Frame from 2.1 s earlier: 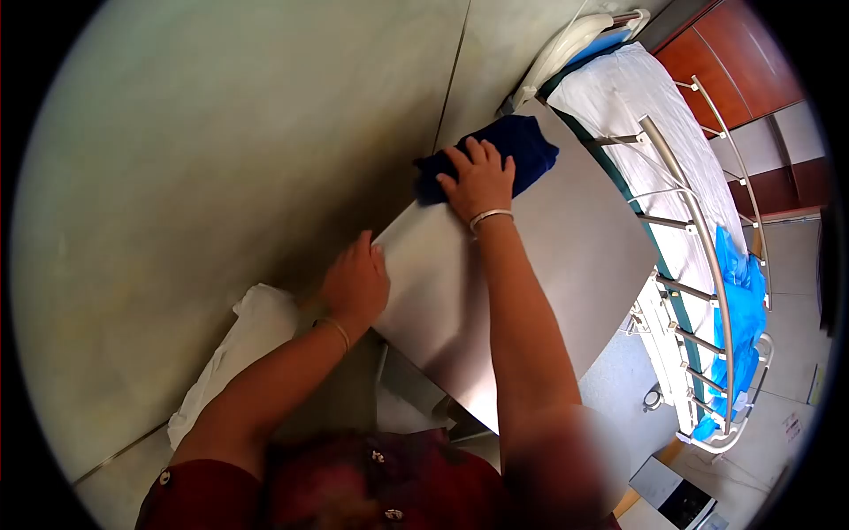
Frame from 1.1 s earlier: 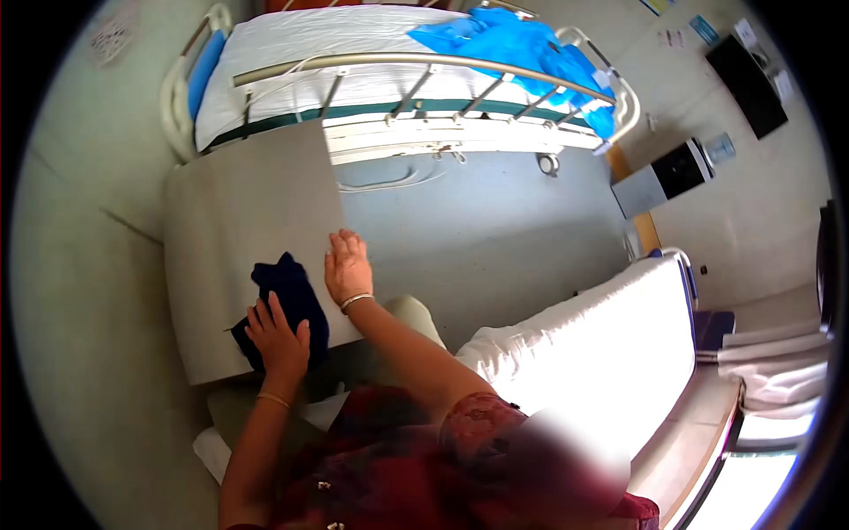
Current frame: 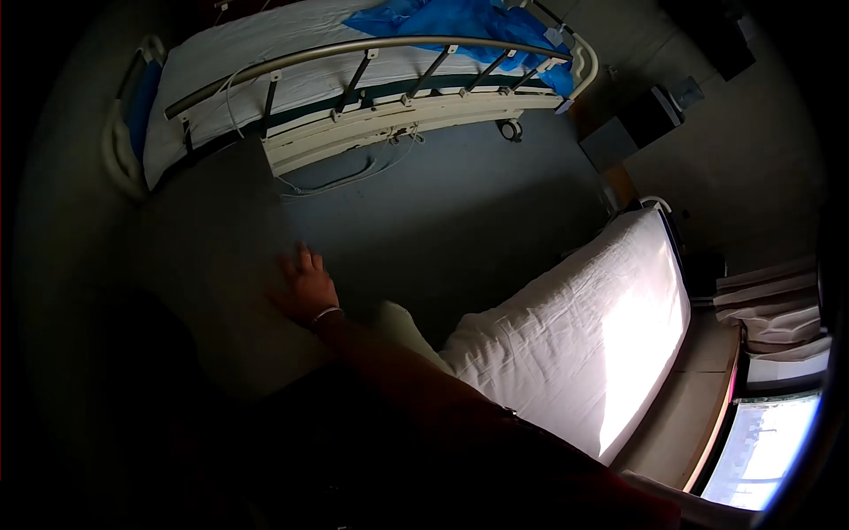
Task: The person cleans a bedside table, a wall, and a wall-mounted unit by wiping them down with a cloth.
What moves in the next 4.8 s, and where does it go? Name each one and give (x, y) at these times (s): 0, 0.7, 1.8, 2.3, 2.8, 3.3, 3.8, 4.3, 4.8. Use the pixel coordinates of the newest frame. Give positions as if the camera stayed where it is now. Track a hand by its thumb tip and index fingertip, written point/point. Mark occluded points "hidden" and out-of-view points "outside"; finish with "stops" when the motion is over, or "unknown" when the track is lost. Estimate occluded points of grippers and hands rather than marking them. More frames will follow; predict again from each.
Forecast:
dark blue cloth: (260, 296) (258, 334) (147, 272) (194, 349) (253, 278) (240, 186) (171, 270) (210, 367) (58, 413)
left hand: (158, 333)/(143, 321) (289, 329)/(254, 306) (137, 252)/(123, 259) (206, 337)/(177, 330) (271, 264)/(248, 242) (257, 162)/(238, 152) (178, 247)/(159, 240) (235, 362)/(196, 345) unknown
right hand: (272, 293)/(282, 255) (288, 257)/(312, 236) (289, 264)/(310, 244) (287, 264)/(310, 248) (295, 251)/(308, 245) (295, 260)/(310, 243) (295, 258)/(309, 245) stops

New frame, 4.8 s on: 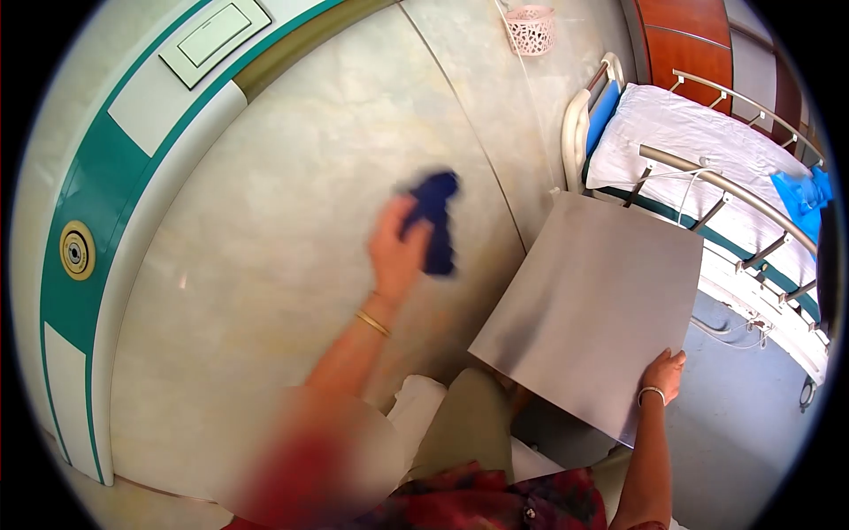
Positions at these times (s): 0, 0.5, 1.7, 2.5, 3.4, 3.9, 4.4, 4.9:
dark blue cloth: (431, 221) (378, 138) (431, 204) (503, 269) (383, 318) (468, 342) (614, 371) (763, 445)
left hand: (423, 224)/(409, 200) (393, 136)/(379, 105) (426, 206)/(426, 192) (489, 278)/(488, 273) (381, 324)/(383, 315) (344, 422)/(342, 418) (592, 365)/(609, 333) (767, 403)/(762, 383)
right hand: (670, 350)/(679, 355) (671, 352)/(681, 356) (671, 347)/(678, 357) (674, 348)/(684, 356) (667, 355)/(672, 349) (693, 447)/(693, 444) (681, 459)/(673, 445) unknown

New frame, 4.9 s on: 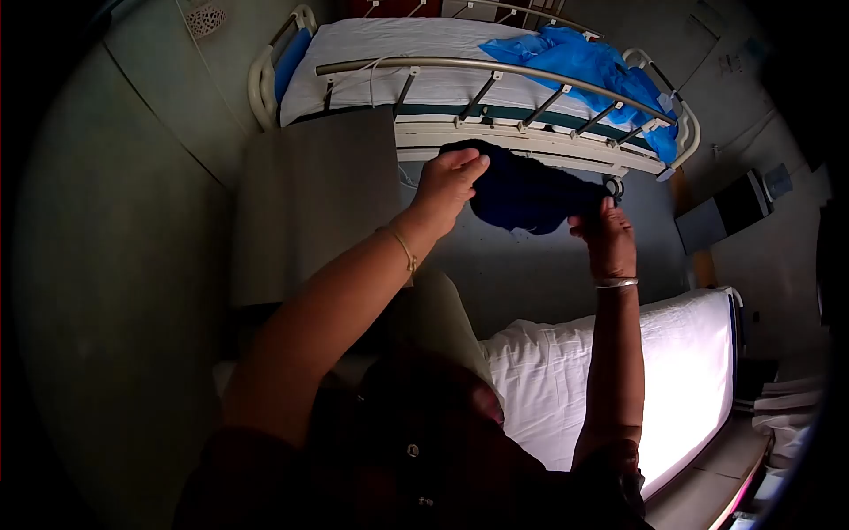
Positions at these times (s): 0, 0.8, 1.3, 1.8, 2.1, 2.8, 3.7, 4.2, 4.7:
dark blue cloth: (524, 191) (604, 224) (353, 173) (292, 255) (289, 238) (273, 213) (349, 138) (298, 218) (251, 262)
left hand: (486, 157)/(478, 153) (317, 265)/(323, 261) (275, 263)/(287, 261) (264, 274)/(262, 280) (285, 267)/(249, 249) (297, 206)/(281, 190) (381, 150)/(376, 130) (317, 247)/(306, 222) (268, 264)/(245, 250)
right hand: (611, 195)/(590, 207) (640, 217)/(628, 220) (435, 113)/(407, 116) (388, 243)/(392, 228) (384, 248)/(391, 224) (381, 246)/(390, 224) (381, 248)/(388, 223) (380, 244)/(388, 223) (365, 257)/(381, 230)

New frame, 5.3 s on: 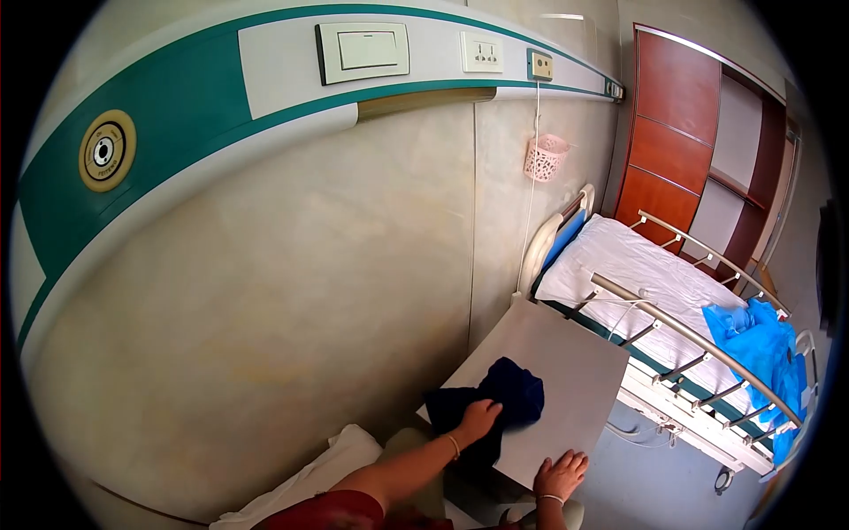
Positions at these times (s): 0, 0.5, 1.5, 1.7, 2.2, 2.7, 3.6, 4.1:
dark blue cloth: (488, 407) (279, 194) (355, 148) (272, 177) (50, 173) (244, 55) (396, 40) (267, 47)
left hand: (499, 406)/(493, 406) (240, 188)/(253, 157) (383, 129)/(411, 102) (310, 145)/(331, 117) (89, 76)/(77, 86) outside (447, 13)/outside outside

